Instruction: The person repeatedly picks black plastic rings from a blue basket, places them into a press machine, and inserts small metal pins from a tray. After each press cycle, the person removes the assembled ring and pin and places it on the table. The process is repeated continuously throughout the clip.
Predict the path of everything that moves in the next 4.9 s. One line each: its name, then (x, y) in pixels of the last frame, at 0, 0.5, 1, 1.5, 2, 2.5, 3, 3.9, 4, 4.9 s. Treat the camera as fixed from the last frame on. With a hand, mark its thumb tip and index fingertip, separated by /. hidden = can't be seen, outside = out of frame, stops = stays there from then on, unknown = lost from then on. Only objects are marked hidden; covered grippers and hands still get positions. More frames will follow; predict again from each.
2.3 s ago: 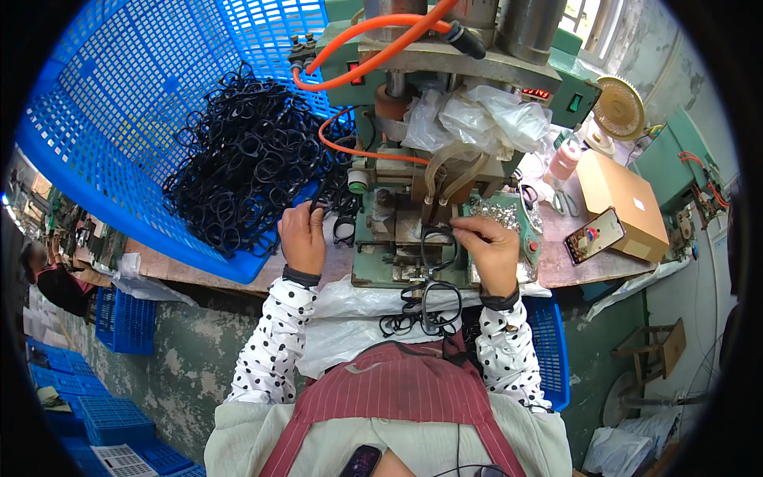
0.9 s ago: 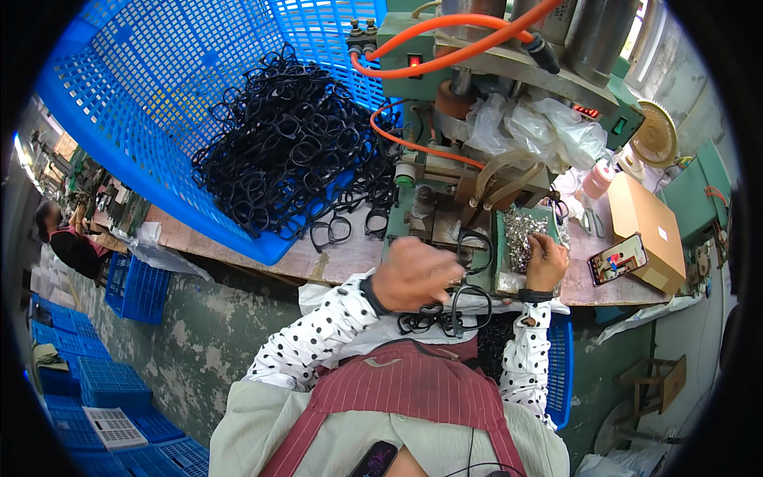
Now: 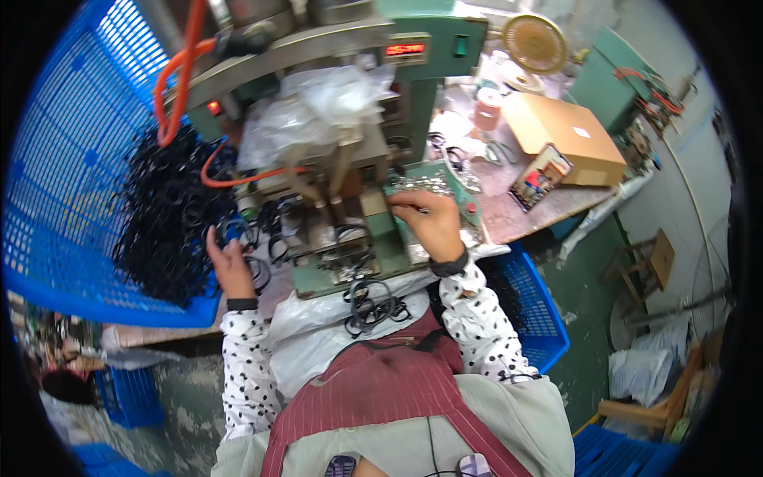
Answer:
black eyeglass frame: (244, 253) (299, 273) (368, 269) (377, 270) (380, 270) (380, 270) (380, 270) hidden hidden hidden
black eyeglass frame: hidden hidden hidden hidden hidden (250, 253) (251, 255) (380, 269) (382, 268) (343, 275)
left hand: (234, 242)/(215, 228) (287, 259)/(282, 243) (362, 282)/(379, 266) (372, 292)/(380, 268) (272, 221)/(271, 231) (233, 228)/(242, 238) (229, 234)/(223, 220) (376, 287)/(378, 263) (377, 287)/(379, 263) (253, 246)/(247, 235)
right hand: (396, 210)/(391, 197) (345, 219)/(364, 185) (438, 193)/(448, 178) (436, 199)/(439, 198) (443, 195)/(445, 190) (413, 202)/(409, 190) (351, 222)/(365, 188) (430, 208)/(436, 201) (435, 204)/(440, 200) (431, 196)/(431, 189)

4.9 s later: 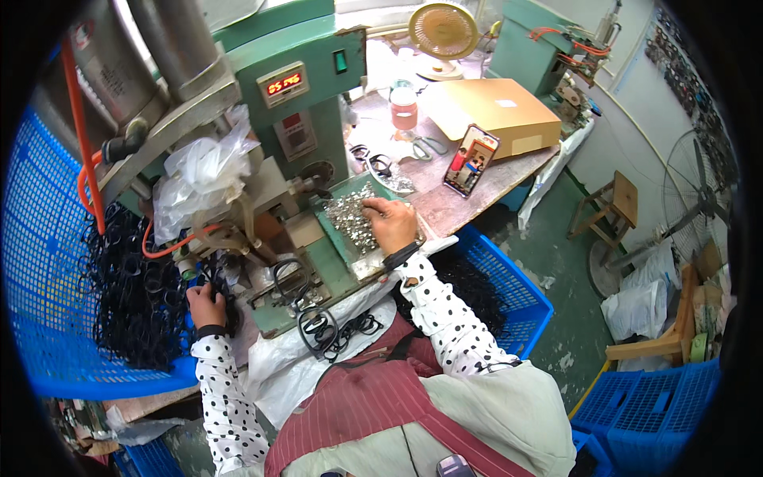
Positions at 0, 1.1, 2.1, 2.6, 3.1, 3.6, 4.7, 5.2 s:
green-handled scissors: (426, 145) (426, 145) (426, 145) (426, 145) (430, 145) hidden (342, 305) (372, 314)
pink bottle: (404, 106) (404, 106) (404, 106) (404, 106) (404, 106) (376, 136) stops
black eyeglass frame: (215, 286) (192, 244) (249, 352) (258, 362) (290, 361) (304, 353) (340, 339) (362, 344)
left hand: (217, 295)/(210, 286) (192, 267)/(190, 256) (240, 339)/(231, 330) (251, 337)/(255, 329) (287, 344)/(292, 342) (307, 328)/(324, 327) (368, 337)/(336, 285) (360, 338)/(350, 294)
right hand: (368, 208)/(367, 202) (286, 252)/(292, 207) (311, 257)/(308, 246) (382, 201)/(380, 188) (416, 155)/(421, 156) (425, 132)/(429, 141) (413, 309)/(406, 297) (420, 315)/(407, 306)

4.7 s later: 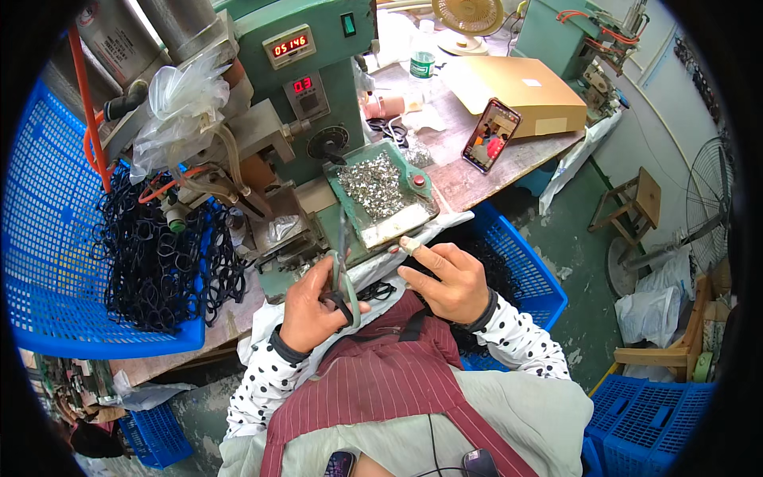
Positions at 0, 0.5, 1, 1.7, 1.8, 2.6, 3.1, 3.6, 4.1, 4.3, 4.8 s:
green-handled scissors: (342, 272) (374, 284) (374, 279) (377, 282) (375, 284) (461, 160) (434, 168) stops
black eyeglass frame: (340, 308) (363, 315) (363, 313) (358, 315) (355, 316) (324, 321) (280, 337) (225, 277) (206, 252) (190, 234) (260, 284)
left hand: (368, 308)/(339, 252) (361, 309)/(352, 262) (369, 307)/(352, 270) (363, 315)/(358, 285) (364, 316)/(360, 289) (322, 313)/(337, 295) (277, 330)/(283, 325) (212, 262)/(220, 257) (190, 242)/(201, 233) (192, 229)/(197, 224) (250, 264)/(242, 249)
right hand: (417, 282)/(409, 268) (424, 289)/(410, 277) (418, 283)/(401, 270) (418, 281)/(403, 266) (421, 279)/(401, 267) (451, 153)/(456, 155) (374, 189)/(383, 178) (385, 181)/(385, 178) (314, 215)/(319, 201) (293, 225)/(303, 199) (286, 217)/(298, 186)

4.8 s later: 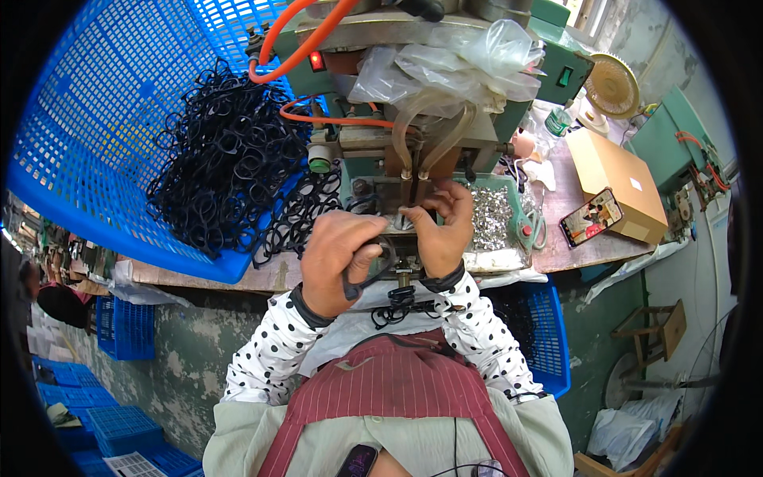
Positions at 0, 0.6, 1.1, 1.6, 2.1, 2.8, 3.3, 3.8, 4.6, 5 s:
black eyeglass frame: (370, 265) (333, 191) (420, 264) (418, 269) (399, 267) (399, 267) hidden hidden hidden hidden
black eyeglass frame: hidden hidden hidden hidden hidden hidden (294, 229) (300, 248) (323, 223) (356, 243)
left hand: (379, 244)/(379, 225) (345, 186)/(341, 166) (422, 283)/(441, 263) (423, 282)/(441, 262) (315, 246)/(312, 226) (316, 229)/(312, 215) (298, 234)/(292, 224) (309, 258)/(304, 247) (332, 241)/(332, 230) (376, 253)/(379, 228)
right hand: (410, 207)/(436, 185) (411, 207)/(440, 185) (500, 205)/(504, 201) (431, 212)/(431, 210) (424, 216)/(422, 210) (419, 228)/(420, 220) (423, 236)/(423, 228) (428, 285)/(427, 273) (483, 209)/(482, 201) (455, 212)/(453, 203)

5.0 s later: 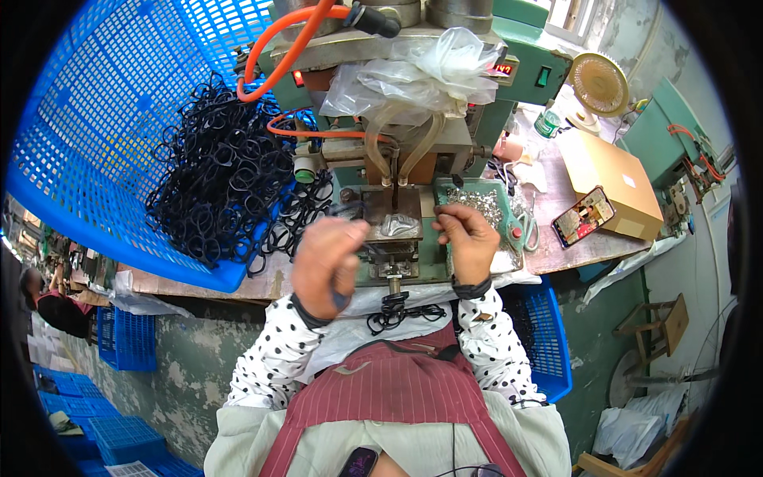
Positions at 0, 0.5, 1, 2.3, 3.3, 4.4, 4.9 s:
black eyeglass frame: (346, 250) (314, 168) (337, 199) (422, 270) (422, 270) hidden hidden
black eyeglass frame: hidden hidden hidden hidden (282, 228) (424, 274) (427, 268)
left hand: (362, 259)/(364, 234) (314, 181)/(321, 167) (328, 215)/(330, 191) (358, 258)/(356, 237) (282, 224)/(277, 213) (406, 284)/(427, 270) (405, 282)/(427, 269)
right hand: (444, 217)/(441, 209) (397, 217)/(418, 202) (398, 216)/(423, 192) (496, 219)/(497, 217) (475, 214)/(473, 206) (489, 206)/(500, 193) (484, 224)/(490, 225)

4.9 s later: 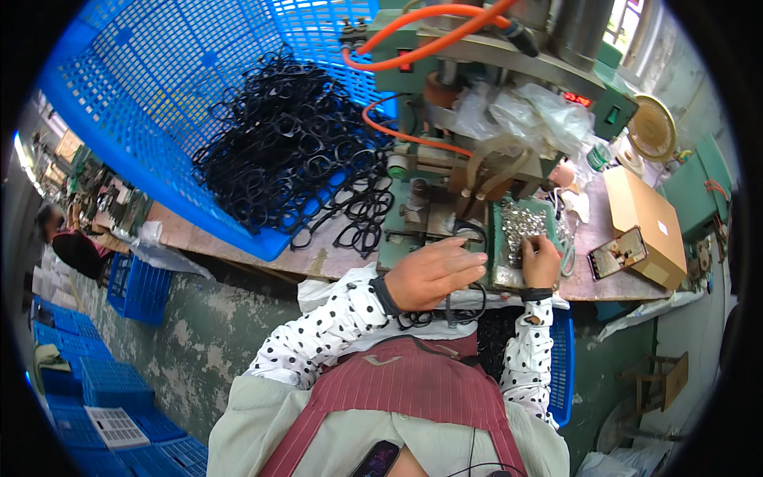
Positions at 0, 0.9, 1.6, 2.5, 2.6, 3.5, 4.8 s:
black eyeglass frame: hidden (345, 194) (382, 146) (417, 216) (392, 194) (460, 275) (465, 276)
left hand: (454, 282)/(480, 272) (338, 204)/(339, 196) (385, 167)/(390, 158) (404, 216)/(410, 207) (392, 195)/(396, 186) (457, 251)/(467, 252) (340, 195)/(339, 188)
right hand: (527, 242)/(532, 244) (527, 241)/(531, 237) (475, 229)/(478, 220) (456, 217)/(488, 189) (455, 217)/(489, 189) (534, 240)/(543, 235) (520, 231)/(522, 225)

